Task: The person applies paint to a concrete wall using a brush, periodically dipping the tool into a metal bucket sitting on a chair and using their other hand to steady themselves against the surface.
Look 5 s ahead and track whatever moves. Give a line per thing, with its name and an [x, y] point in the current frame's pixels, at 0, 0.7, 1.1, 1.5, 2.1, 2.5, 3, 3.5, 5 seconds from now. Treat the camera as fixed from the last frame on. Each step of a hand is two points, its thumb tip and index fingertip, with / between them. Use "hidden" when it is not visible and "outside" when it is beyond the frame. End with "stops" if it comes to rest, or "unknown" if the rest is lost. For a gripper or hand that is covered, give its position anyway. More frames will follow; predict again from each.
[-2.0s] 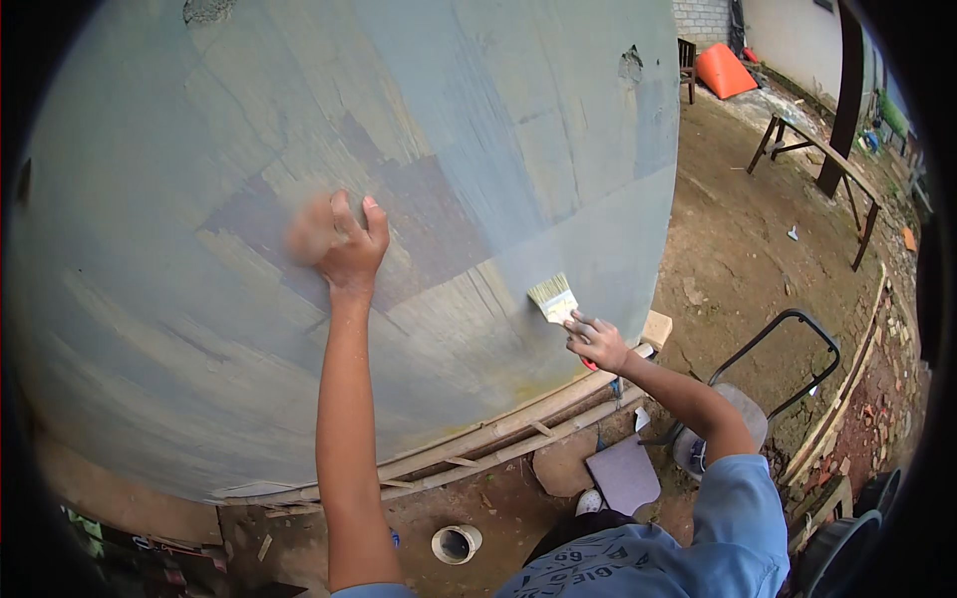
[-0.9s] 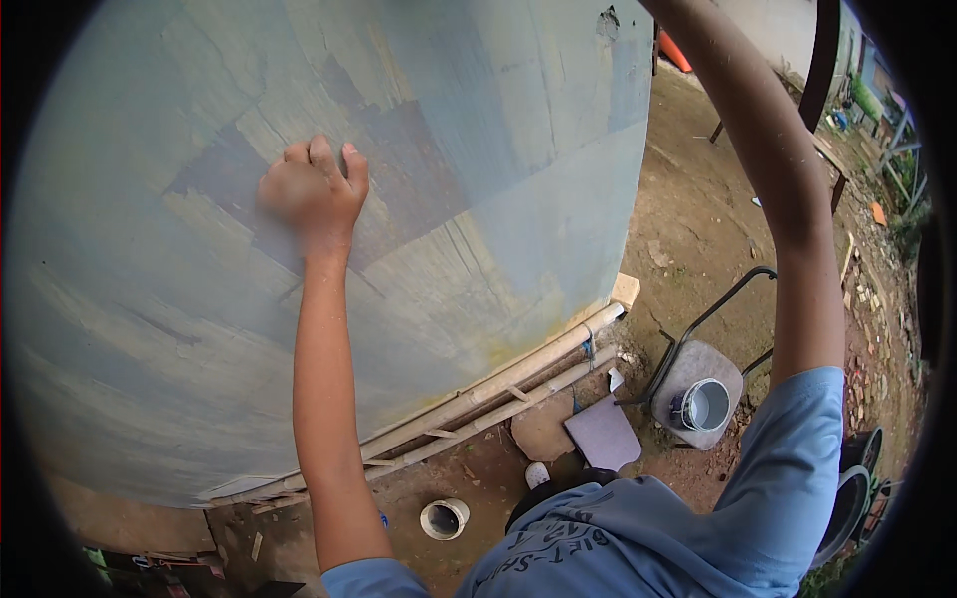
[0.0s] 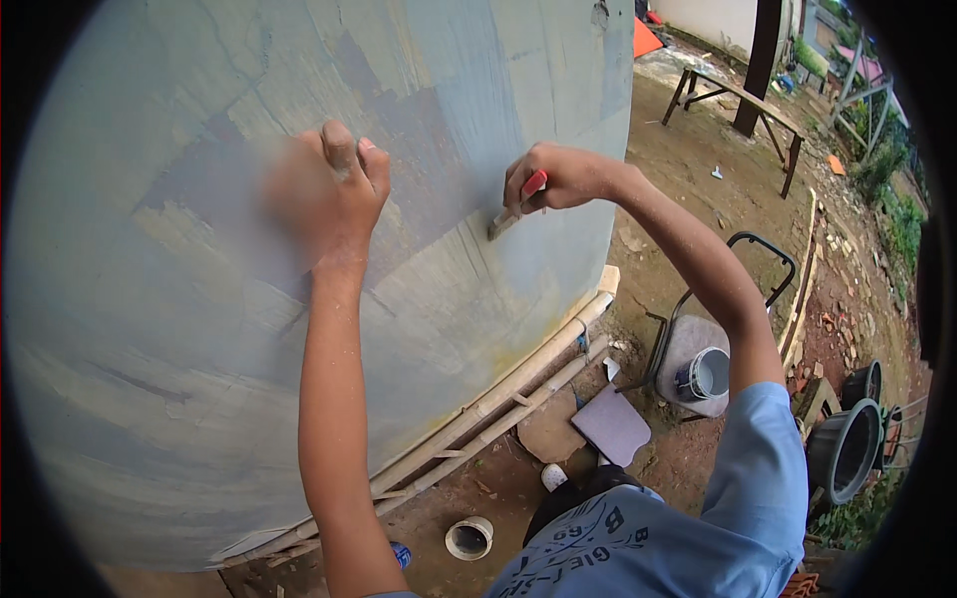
paintbrush with red-tipped wooden handle: [513, 211] outside [545, 316] [525, 57] [510, 62] [602, 366] [713, 390] [707, 379] [726, 372]
left hand: [351, 145]/[329, 134] [363, 141]/[343, 130] [361, 140]/[339, 128] [363, 143]/[342, 132] [356, 143]/[337, 131] [341, 153]/[315, 139] [330, 177]/[287, 174] [259, 203]/[232, 199] [325, 195]/[283, 195]
right hand: [532, 211]/[520, 211] [496, 4]/outside [566, 323]/[556, 321] [565, 55]/[539, 50] [550, 107]/[536, 104] [609, 383]/[603, 376] [716, 394]/[716, 393] [708, 379]/[711, 379] [728, 372]/[729, 372]

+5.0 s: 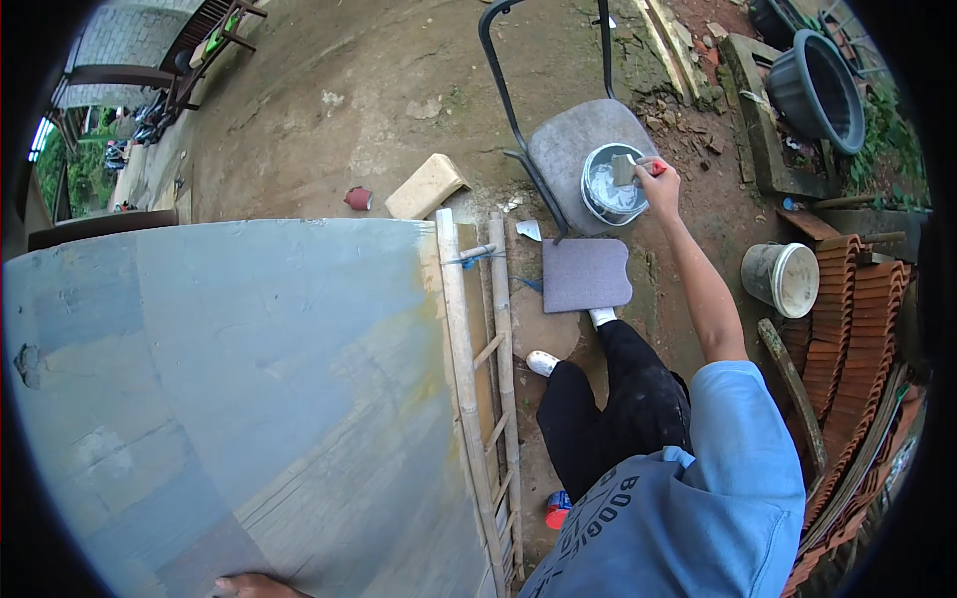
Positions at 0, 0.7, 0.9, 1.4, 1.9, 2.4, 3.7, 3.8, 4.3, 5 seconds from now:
paintbrush with red-tipped wooden handle: [634, 169] [645, 184] [601, 237] [397, 353] [459, 307] [417, 346] [439, 310] [432, 344] [438, 328] [435, 230]
left hand: [220, 578]/outside [219, 573]/outside [222, 573]/outside [220, 559]/outside [218, 567]/outside [225, 587]/outside [218, 591]/outside [225, 597]/outside outside outside
right hand: [637, 168]/[637, 164] [652, 183]/[652, 179] [617, 238]/[616, 231] [402, 349]/[401, 342] [463, 305]/[460, 299] [426, 349]/[424, 344] [452, 319]/[450, 313] [446, 346]/[443, 340] [452, 323]/[449, 318] [443, 233]/[440, 229]

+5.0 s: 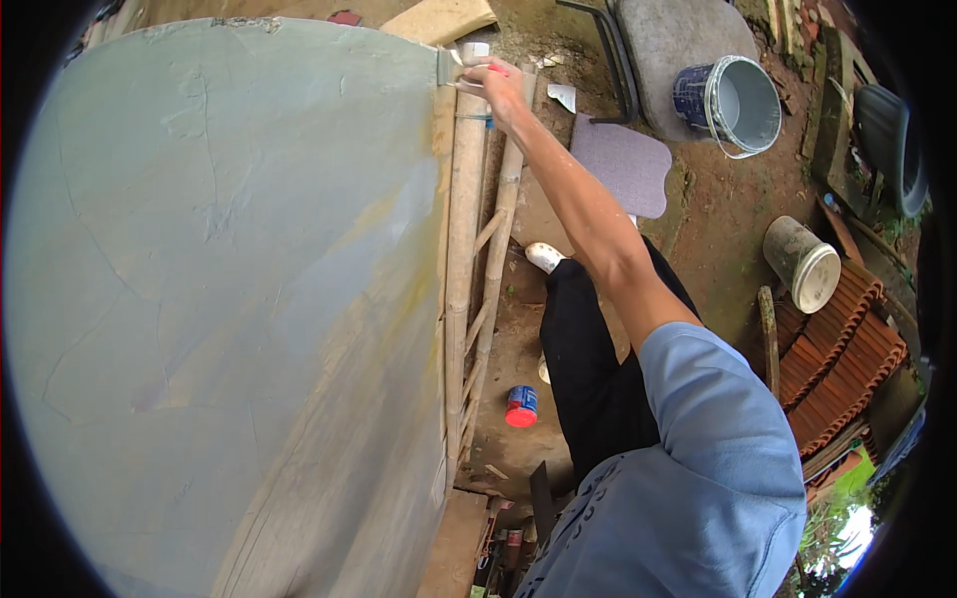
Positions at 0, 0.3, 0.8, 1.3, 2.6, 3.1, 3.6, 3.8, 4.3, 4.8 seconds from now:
paintbrush with red-tipped wooden handle: [462, 67] [489, 70] [472, 69] [469, 96] [465, 141] [477, 131] [473, 121] [468, 152] [471, 112] [460, 129]
right hand: [475, 74]/[470, 68] [493, 78]/[491, 68] [484, 81]/[480, 73] [500, 96]/[495, 89] [478, 145]/[480, 135] [481, 141]/[481, 134] [476, 135]/[479, 129] [487, 160]/[489, 154] [476, 124]/[479, 120] [467, 141]/[468, 137]

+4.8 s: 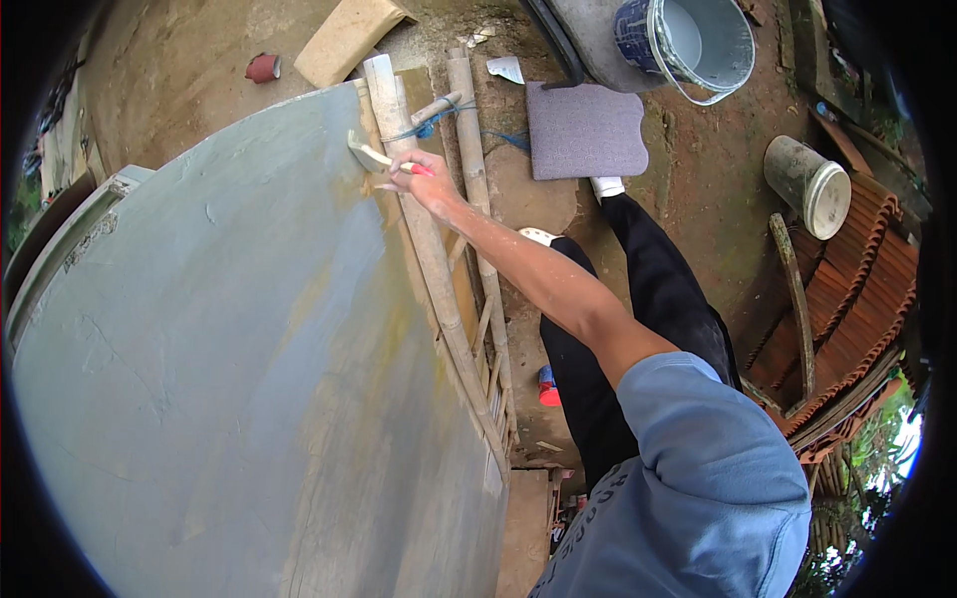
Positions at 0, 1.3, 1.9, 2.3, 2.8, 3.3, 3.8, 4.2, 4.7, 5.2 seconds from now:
paintbrush with red-tipped wooden handle: [383, 161] [727, 86] [668, 11] [692, 22] [701, 34] [746, 44] [407, 156] [406, 157] [405, 133] [422, 144]
right hand: [395, 171]/[394, 167] [765, 99]/[754, 80] [667, 15]/[669, 12] [695, 20]/[700, 19] [704, 38]/[700, 31] [762, 55]/[756, 41] [407, 152]/[407, 144] [403, 162]/[400, 156] [407, 139]/[404, 134] [417, 154]/[415, 147]

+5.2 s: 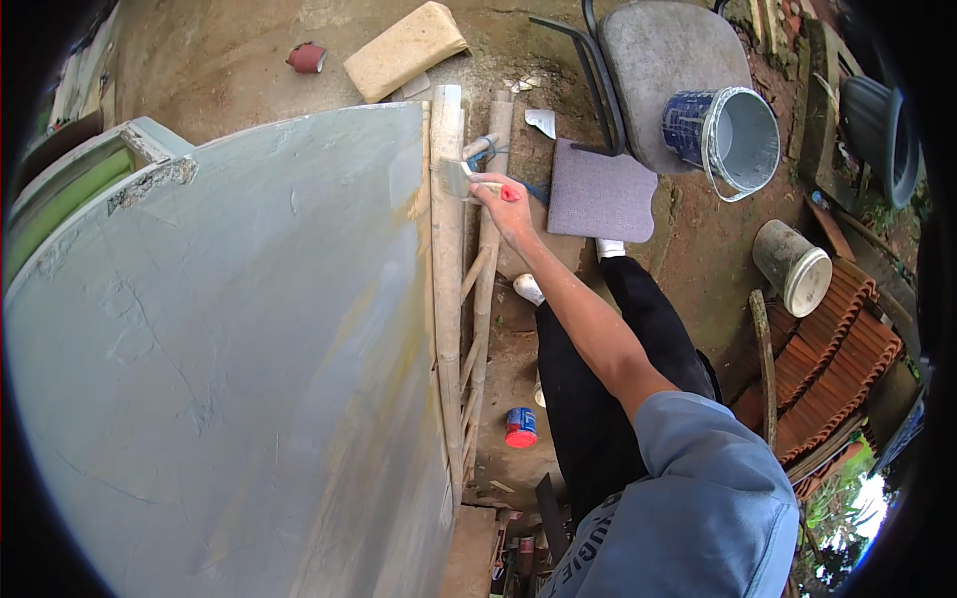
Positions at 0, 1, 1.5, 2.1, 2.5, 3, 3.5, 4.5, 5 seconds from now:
paintbrush with red-tipped wooden handle: [474, 182] [442, 237] [436, 280] [462, 284] [467, 281] [453, 255] [441, 264] [458, 265] [370, 527]
right hand: [468, 191]/[466, 183] [442, 249]/[441, 243] [442, 287]/[440, 282] [458, 293]/[458, 288] [460, 285]/[459, 280] [448, 266]/[448, 259] [435, 278]/[433, 271] [454, 273]/[451, 266] [396, 524]/[388, 520]

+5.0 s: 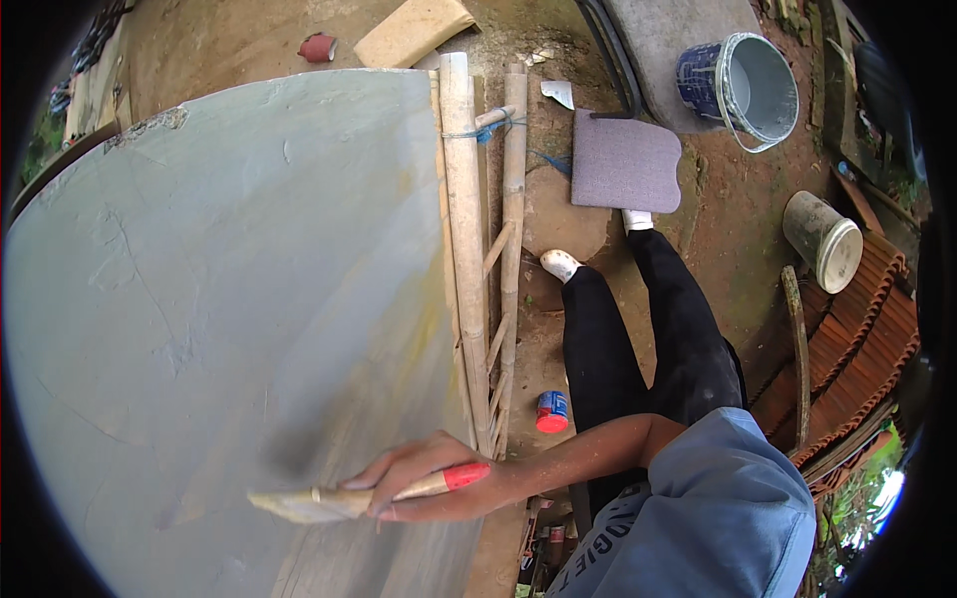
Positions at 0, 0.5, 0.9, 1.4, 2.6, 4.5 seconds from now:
paintbrush with red-tipped wooden handle: [363, 498] [481, 251] [390, 411] [448, 279] [492, 214] [361, 282]
right hand: [392, 496]/[383, 491] [479, 256]/[476, 249] [398, 435]/[390, 428] [457, 281]/[452, 274] [482, 217]/[479, 213] [386, 294]/[376, 281]

